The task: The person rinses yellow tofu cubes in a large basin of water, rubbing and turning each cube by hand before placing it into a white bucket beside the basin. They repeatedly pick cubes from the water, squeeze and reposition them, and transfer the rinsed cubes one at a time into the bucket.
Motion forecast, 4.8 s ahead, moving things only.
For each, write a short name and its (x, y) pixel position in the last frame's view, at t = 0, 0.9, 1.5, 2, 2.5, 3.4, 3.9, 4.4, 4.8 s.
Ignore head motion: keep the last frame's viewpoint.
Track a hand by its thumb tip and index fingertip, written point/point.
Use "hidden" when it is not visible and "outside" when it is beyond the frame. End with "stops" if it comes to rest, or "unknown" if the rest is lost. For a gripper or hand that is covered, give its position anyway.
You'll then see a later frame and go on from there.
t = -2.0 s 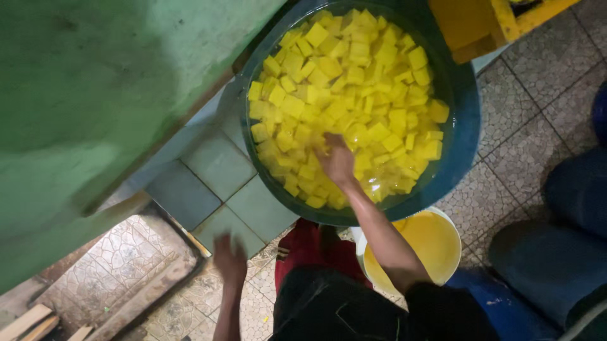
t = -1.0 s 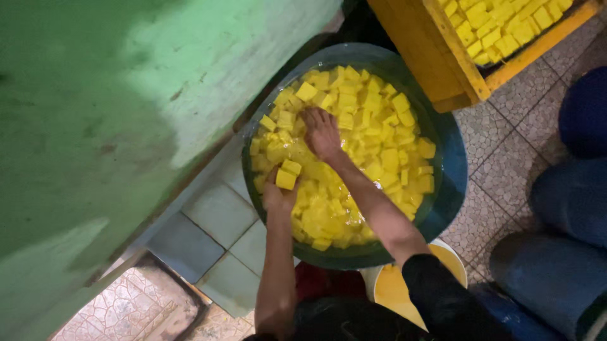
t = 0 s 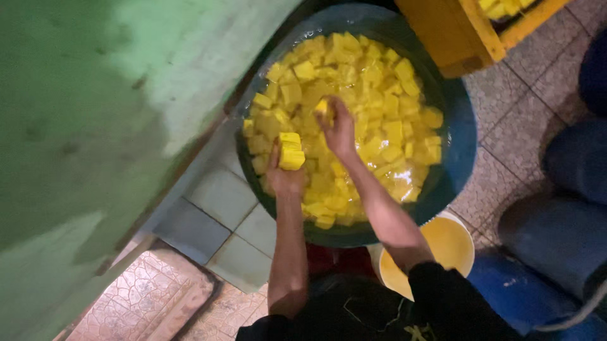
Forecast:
stack of yellow tofu cubes: (291, 152) (420, 257) (413, 254) hidden hidden hidden hidden hidden hidden
stack of yellow tofu cubes: hidden hidden hidden hidden hidden (329, 158) (285, 150) (286, 136) (281, 154)
left hand: (270, 140)/(278, 126) (420, 209)/(412, 199) (424, 204)/(417, 194) (440, 222)/(438, 207) (379, 216)/(379, 205) (330, 142)/(327, 132) (268, 131)/(275, 124) (262, 112)/(276, 105) (259, 139)/(267, 128)
right hand: (313, 113)/(322, 95) (433, 252)/(428, 245) (418, 241)/(414, 236) (396, 202)/(406, 202) (426, 206)/(429, 202) (350, 135)/(362, 122) (293, 126)/(314, 99) (278, 99)/(285, 73) (295, 127)/(298, 107)

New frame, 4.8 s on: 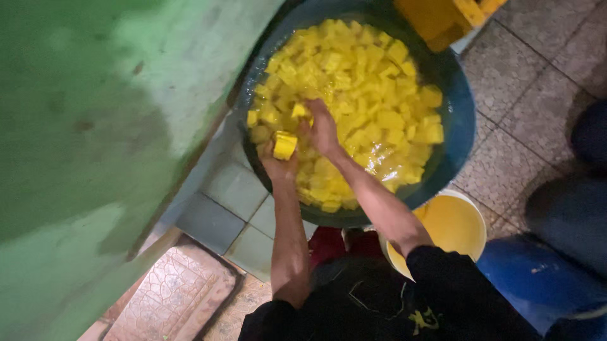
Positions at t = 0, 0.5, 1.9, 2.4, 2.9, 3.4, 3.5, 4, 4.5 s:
stack of yellow tofu cubes: (285, 146) (380, 181) hidden hidden hidden hidden hidden hidden hidden
stack of yellow tofu cubes: hidden hidden hidden hidden (309, 151) (298, 134) (296, 133) (291, 123) (281, 148)
left hand: (263, 132)/(270, 122) (371, 163)/(388, 148) (357, 167)/(355, 145) (352, 159)/(346, 142) (294, 129)/(302, 126) (276, 109)/(292, 103) (275, 113)/(291, 107) (263, 112)/(275, 100) (259, 135)/(275, 120)
right hand: (295, 118)/(297, 99) (384, 186)/(398, 161) (399, 161)/(404, 146) (347, 138)/(352, 119) (306, 117)/(317, 89) (297, 93)/(299, 68) (311, 72)/(312, 41) (287, 98)/(291, 72) (299, 93)/(302, 70)

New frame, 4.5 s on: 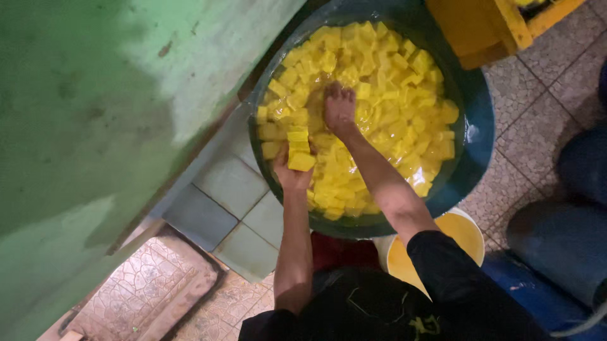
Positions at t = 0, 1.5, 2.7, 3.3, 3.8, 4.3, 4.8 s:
stack of yellow tofu cubes: hidden hidden hidden (313, 150) (294, 137) (307, 151) (384, 180)
left hand: (279, 136)/(297, 123) (371, 235)/(367, 218) (336, 170)/(316, 153) (299, 130)/(308, 126) (272, 126)/(282, 111) (277, 138)/(290, 128) (358, 160)/(375, 152)
right hand: (320, 97)/(327, 73) (404, 202)/(431, 199) (333, 144)/(343, 116) (336, 132)/(334, 111) (293, 76)/(310, 37) (334, 93)/(344, 77) (383, 191)/(424, 166)

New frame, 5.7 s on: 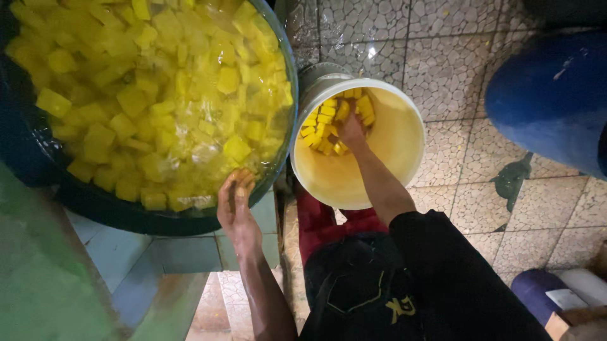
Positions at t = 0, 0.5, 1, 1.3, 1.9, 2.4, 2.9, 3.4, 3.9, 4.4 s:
yellow tofu cube: hidden hidden hidden (224, 165) (298, 191) (304, 196) (304, 191) (264, 185) (222, 158) (224, 154)
left hand: (242, 187)/(235, 171) (210, 179)/(200, 168) (227, 144)/(213, 125) (231, 166)/(220, 155) (301, 200)/(294, 181) (309, 202)/(301, 186) (308, 197)/(300, 180) (265, 191)/(257, 177) (219, 157)/(213, 144) (203, 146)/(218, 131)
right hand: (329, 116)/(351, 91) (339, 112)/(345, 95) (220, 87)/(216, 65) (214, 86)/(212, 51) (344, 113)/(353, 98) (329, 110)/(332, 104) (338, 136)/(341, 120) (352, 109)/(352, 105) (215, 86)/(222, 76) (228, 157)/(217, 124)

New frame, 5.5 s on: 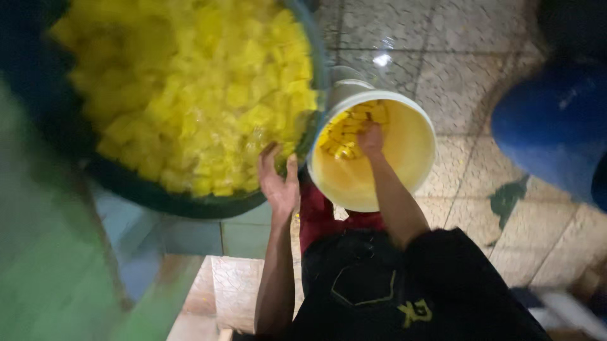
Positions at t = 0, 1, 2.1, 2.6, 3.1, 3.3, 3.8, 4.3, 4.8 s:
left hand: (288, 158)/(274, 148) (270, 116)/(257, 99) (379, 103)/(381, 92) (369, 101)/(365, 85) (363, 112)/(350, 94) (355, 90)/(342, 83) (349, 74)/(338, 65) (344, 76)/(332, 69) (356, 108)/(340, 100)
right hand: (365, 112)/(371, 103) (280, 107)/(285, 84) (375, 112)/(392, 98) (365, 106)/(385, 95) (364, 95)/(370, 88) (358, 98)/(354, 95) (370, 87)/(360, 88) (320, 94)/(325, 80) (332, 105)/(331, 93)

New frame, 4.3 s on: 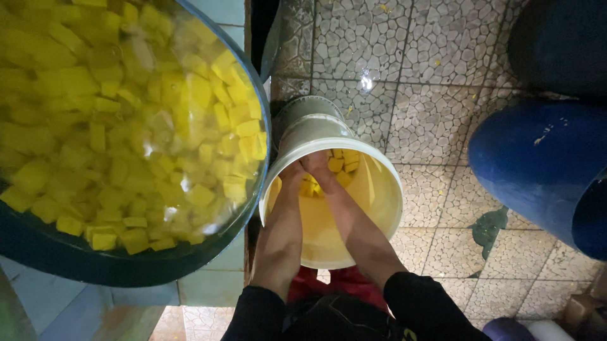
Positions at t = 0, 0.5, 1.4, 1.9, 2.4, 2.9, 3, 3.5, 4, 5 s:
stack of yellow tofu cubes: hidden hidden hidden (159, 168) (121, 174) (73, 161) (59, 161) (70, 162) (64, 171) (271, 176)
left hand: (305, 116)/(294, 106) (320, 150)/(303, 140) (172, 153)/(150, 133) (151, 157)/(144, 155) (81, 141)/(100, 136) (29, 135)/(42, 123) (9, 138)/(19, 123) (28, 149)/(35, 132) (18, 158)/(30, 138) (215, 159)/(249, 135)
right hand: (282, 133)/(288, 118) (295, 145)/(294, 131) (147, 131)/(154, 109) (153, 142)/(143, 111) (84, 148)/(75, 119) (46, 118)/(35, 87) (34, 132)/(10, 100) (41, 101)/(11, 71) (72, 88)/(41, 28) (254, 193)/(258, 140)

